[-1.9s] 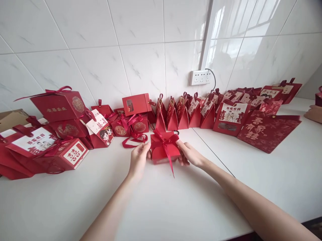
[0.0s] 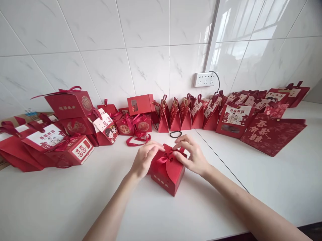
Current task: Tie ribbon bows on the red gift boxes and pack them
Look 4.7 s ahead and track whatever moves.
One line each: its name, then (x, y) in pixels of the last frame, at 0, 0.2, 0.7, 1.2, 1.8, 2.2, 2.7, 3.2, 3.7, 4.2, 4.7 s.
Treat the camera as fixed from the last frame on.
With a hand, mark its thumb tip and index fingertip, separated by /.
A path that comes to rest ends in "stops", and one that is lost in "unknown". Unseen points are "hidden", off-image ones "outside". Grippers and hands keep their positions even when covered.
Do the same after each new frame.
red gift box with gold lettering: (169, 172) (169, 176) (168, 171) (169, 171) (172, 168) (175, 168) (171, 164) (171, 162) (164, 143) (169, 142) (170, 142)
red satin ribbon: (167, 156) (166, 160) (164, 160) (166, 157) (173, 151) (177, 152) (165, 147) (165, 131) (170, 99) (172, 95) (178, 104)
left hand: (157, 146)/(163, 153) (160, 155)/(162, 156) (163, 154)/(161, 153) (164, 148)/(164, 152) (162, 148)/(163, 152) (169, 156)/(169, 154) (143, 135)/(141, 140) (136, 97)/(137, 96) (159, 96)/(166, 88) (180, 98)/(179, 101) (179, 94)/(177, 107)
right hand: (173, 150)/(173, 150) (171, 157)/(172, 158) (168, 151)/(169, 155) (169, 150)/(170, 157) (192, 138)/(192, 145) (213, 119)/(214, 125) (202, 121)/(199, 127) (176, 99)/(172, 108) (172, 89)/(173, 101) (173, 96)/(180, 98) (171, 96)/(176, 104)

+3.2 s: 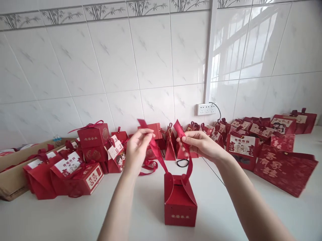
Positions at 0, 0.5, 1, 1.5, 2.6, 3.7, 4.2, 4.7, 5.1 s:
red gift box with gold lettering: (180, 201) (174, 183) (177, 183) (178, 185) (172, 187) (174, 185) stops
red satin ribbon: (174, 167) (176, 142) (178, 141) (183, 151) (169, 150) (174, 147) (182, 149) (183, 148) (185, 150)
left hand: (150, 136)/(150, 134) (168, 139)/(173, 133) (184, 145)/(183, 145) (183, 145)/(183, 152) (163, 135)/(165, 143) (167, 136)/(166, 143) (166, 160)/(164, 165) unknown
right hand: (181, 139)/(179, 145) (178, 136)/(179, 142) (179, 144)/(184, 142) (178, 146)/(181, 148) (178, 152)/(176, 153) (174, 151)/(176, 149) (178, 144)/(179, 145) (180, 143)/(182, 144) (180, 144)/(181, 147)

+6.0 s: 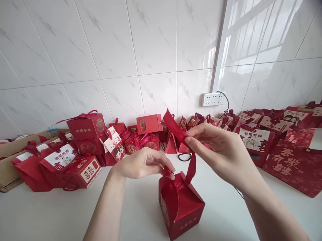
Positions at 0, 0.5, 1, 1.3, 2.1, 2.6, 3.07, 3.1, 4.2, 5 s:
red satin ribbon: (186, 146) (181, 151) (178, 141) (173, 141) (176, 137) (184, 152) (179, 148) (179, 147) (173, 152) (178, 143)
left hand: (167, 173)/(174, 174) (165, 148)/(162, 157) (166, 128)/(164, 141) (160, 125)/(158, 135) (163, 128)/(161, 133) (184, 142)/(182, 146) (178, 137)/(186, 135) (176, 136)/(184, 133) (172, 137)/(180, 143) (169, 134)/(174, 138)
right hand: (185, 139)/(184, 144) (185, 139)/(184, 145) (184, 141)/(185, 144) (176, 147)/(178, 151) (183, 151)/(186, 156) (178, 152)/(184, 151) (182, 143)/(187, 145) (184, 142)/(187, 145) (181, 145)/(180, 147) (180, 145)/(177, 141)

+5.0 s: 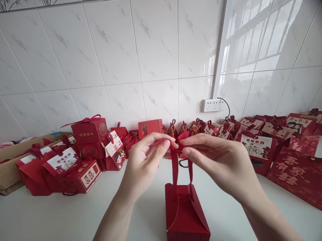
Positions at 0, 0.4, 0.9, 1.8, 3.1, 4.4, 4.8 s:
red gift box with gold lettering: (186, 214) (188, 212) (189, 213) (191, 214) (190, 225) (186, 221) (188, 223)
red satin ribbon: (178, 149) (189, 148) (192, 150) (194, 157) (187, 197) (186, 200) (186, 206)
left hand: (170, 140)/(175, 144) (184, 146)/(191, 150) (190, 148)/(197, 151) (193, 157)/(203, 171) (127, 210)/(127, 210) (165, 208)/(154, 219) (160, 212)/(149, 221)
right hand: (181, 151)/(178, 146) (193, 138)/(197, 125) (195, 139)/(200, 124) (203, 134)/(212, 129) (260, 182)/(268, 181) (208, 204)/(219, 217) (218, 213)/(232, 226)

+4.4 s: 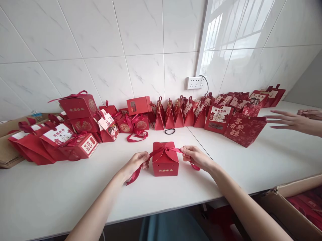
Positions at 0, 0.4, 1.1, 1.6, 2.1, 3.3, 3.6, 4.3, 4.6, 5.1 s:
red satin ribbon: (166, 149) (166, 152) (165, 151) (165, 150) (157, 147) (161, 148) stops
left hand: (151, 153)/(144, 162) (148, 156)/(141, 165) (154, 155)/(146, 159) (152, 148)/(149, 154) (150, 149)/(152, 151) (160, 149)/(161, 150) (164, 148)/(166, 151) (159, 144)/(165, 147) (158, 145)/(165, 145) (157, 145)/(155, 151)
right hand: (179, 148)/(186, 156) (184, 151)/(193, 158) (174, 150)/(181, 156) (171, 145)/(174, 151) (161, 146)/(157, 150) (162, 147)/(165, 147) (162, 147)/(165, 147) (166, 147)/(166, 149) (165, 150)/(165, 151) (169, 149)/(171, 151)

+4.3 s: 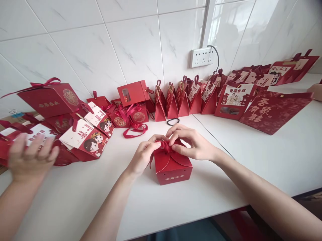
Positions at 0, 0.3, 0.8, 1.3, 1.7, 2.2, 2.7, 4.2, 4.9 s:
red gift box with gold lettering: (173, 165) (174, 165) (174, 164) (174, 163) (175, 165) (173, 163) (168, 162) (163, 156) (154, 154)
red satin ribbon: (166, 146) (165, 147) (168, 147) (166, 150) (170, 151) (170, 153) (166, 151) (163, 146) (150, 144)
left hand: (161, 142)/(170, 145) (160, 143)/(169, 142) (158, 144)/(157, 151) (162, 142)/(158, 148) (163, 146)/(163, 151) (162, 157)/(156, 163) (157, 156)/(150, 161) (150, 148)/(139, 152) (132, 129)/(127, 126)
right hand: (171, 146)/(171, 148) (170, 150)/(170, 151) (175, 148)/(177, 150) (181, 153)/(182, 154) (182, 154)/(185, 155) (182, 140)/(201, 158) (171, 153)/(185, 157) (180, 150)/(189, 151) (188, 122)/(182, 137)

